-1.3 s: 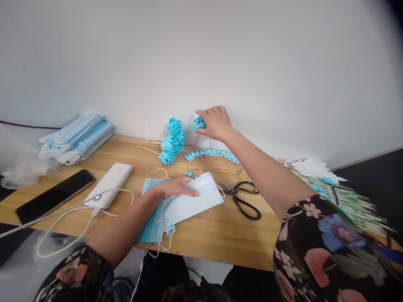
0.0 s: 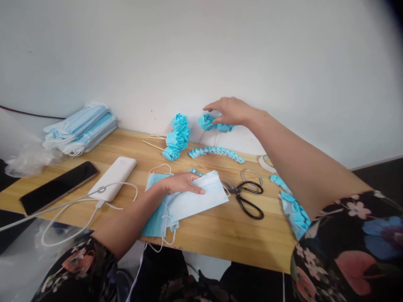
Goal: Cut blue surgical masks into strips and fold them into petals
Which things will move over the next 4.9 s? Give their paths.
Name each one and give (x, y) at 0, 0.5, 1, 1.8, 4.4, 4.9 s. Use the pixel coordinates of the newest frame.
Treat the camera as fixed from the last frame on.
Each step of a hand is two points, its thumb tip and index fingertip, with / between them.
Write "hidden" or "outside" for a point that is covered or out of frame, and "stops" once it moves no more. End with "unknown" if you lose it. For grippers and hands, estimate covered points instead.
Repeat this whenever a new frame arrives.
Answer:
right hand: (210, 121)/(204, 109) (209, 123)/(203, 115) (203, 116)/(205, 107) (204, 119)/(212, 113) unknown

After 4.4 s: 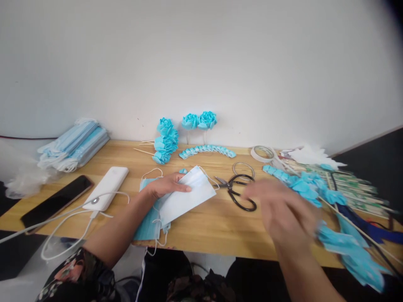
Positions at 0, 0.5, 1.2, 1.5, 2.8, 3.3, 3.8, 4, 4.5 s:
pale blue-white surgical mask: (187, 195) (187, 193) (187, 193) (187, 193) (187, 194) (189, 196) (189, 198) (188, 197) (188, 185)
left hand: (192, 191)/(192, 190) (191, 190)/(192, 190) (192, 190)/(192, 190) (192, 190)/(192, 190) (192, 191)/(192, 190) (193, 192)/(193, 192) (195, 195)/(195, 194) (193, 194)/(194, 192) (192, 180)/(191, 177)

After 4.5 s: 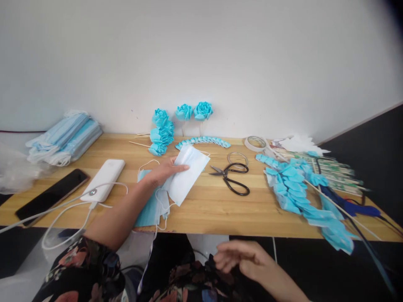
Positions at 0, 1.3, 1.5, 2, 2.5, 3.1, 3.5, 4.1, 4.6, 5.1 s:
pale blue-white surgical mask: (186, 174) (172, 158) (176, 161) (170, 155) (176, 140) (195, 144) (193, 145) stops
black scissors: (230, 177) (240, 160) (222, 157) (224, 154) (230, 153) (229, 152) (228, 154) (227, 155) stops
left hand: (190, 168)/(189, 166) (176, 153)/(174, 152) (180, 155)/(177, 154) (176, 150)/(173, 152) (181, 131)/(179, 135) (200, 139)/(196, 135) (198, 143)/(193, 139) (198, 145)/(197, 140) stops
right hand: (238, 263)/(217, 250) (233, 167)/(230, 155) (220, 150)/(212, 155) (224, 148)/(214, 149) (231, 143)/(218, 147) (223, 150)/(214, 148) (220, 152)/(212, 148) (218, 154)/(211, 148) stops

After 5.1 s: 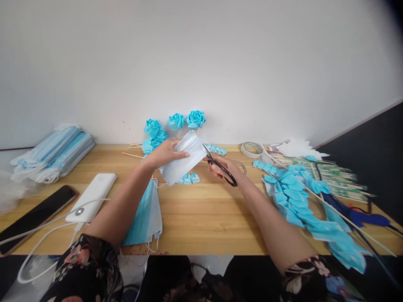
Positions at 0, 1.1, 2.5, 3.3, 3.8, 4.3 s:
pale blue-white surgical mask: (184, 157) (182, 157) (179, 164) stops
left hand: (190, 155)/(188, 151) (188, 146)/(185, 151) (190, 153)/(186, 154) (191, 156)/(188, 157) stops
right hand: (209, 165)/(203, 160) (210, 167)/(202, 161) (208, 169)/(202, 166) (207, 174)/(201, 167) unknown

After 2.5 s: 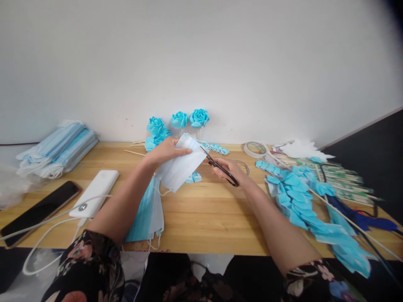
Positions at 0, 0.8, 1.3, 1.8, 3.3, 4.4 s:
left hand: (193, 152)/(189, 153) (194, 155)/(191, 156) (194, 155)/(190, 156) (194, 155)/(190, 156) (195, 156)/(189, 157) (198, 158)/(194, 159)

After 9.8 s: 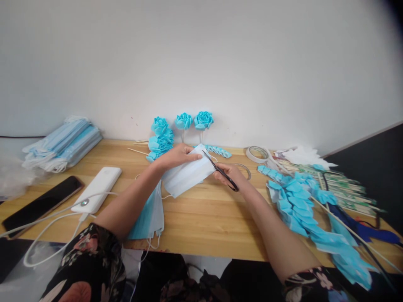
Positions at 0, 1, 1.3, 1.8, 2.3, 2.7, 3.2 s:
pale blue-white surgical mask: (188, 171) (188, 172) (188, 173) (188, 174) (188, 174) (188, 174) (195, 164)
left hand: (203, 157)/(199, 163) (204, 159)/(201, 164) (205, 161)/(200, 166) (205, 160)/(199, 166) (205, 161)/(200, 166) (204, 160)/(200, 166) (200, 160)/(204, 152)
right hand: (211, 173)/(210, 175) (211, 172)/(208, 173) (212, 172)/(208, 174) (211, 174)/(206, 172) (211, 174)/(208, 174) (211, 175)/(208, 174) (216, 166)/(216, 167)

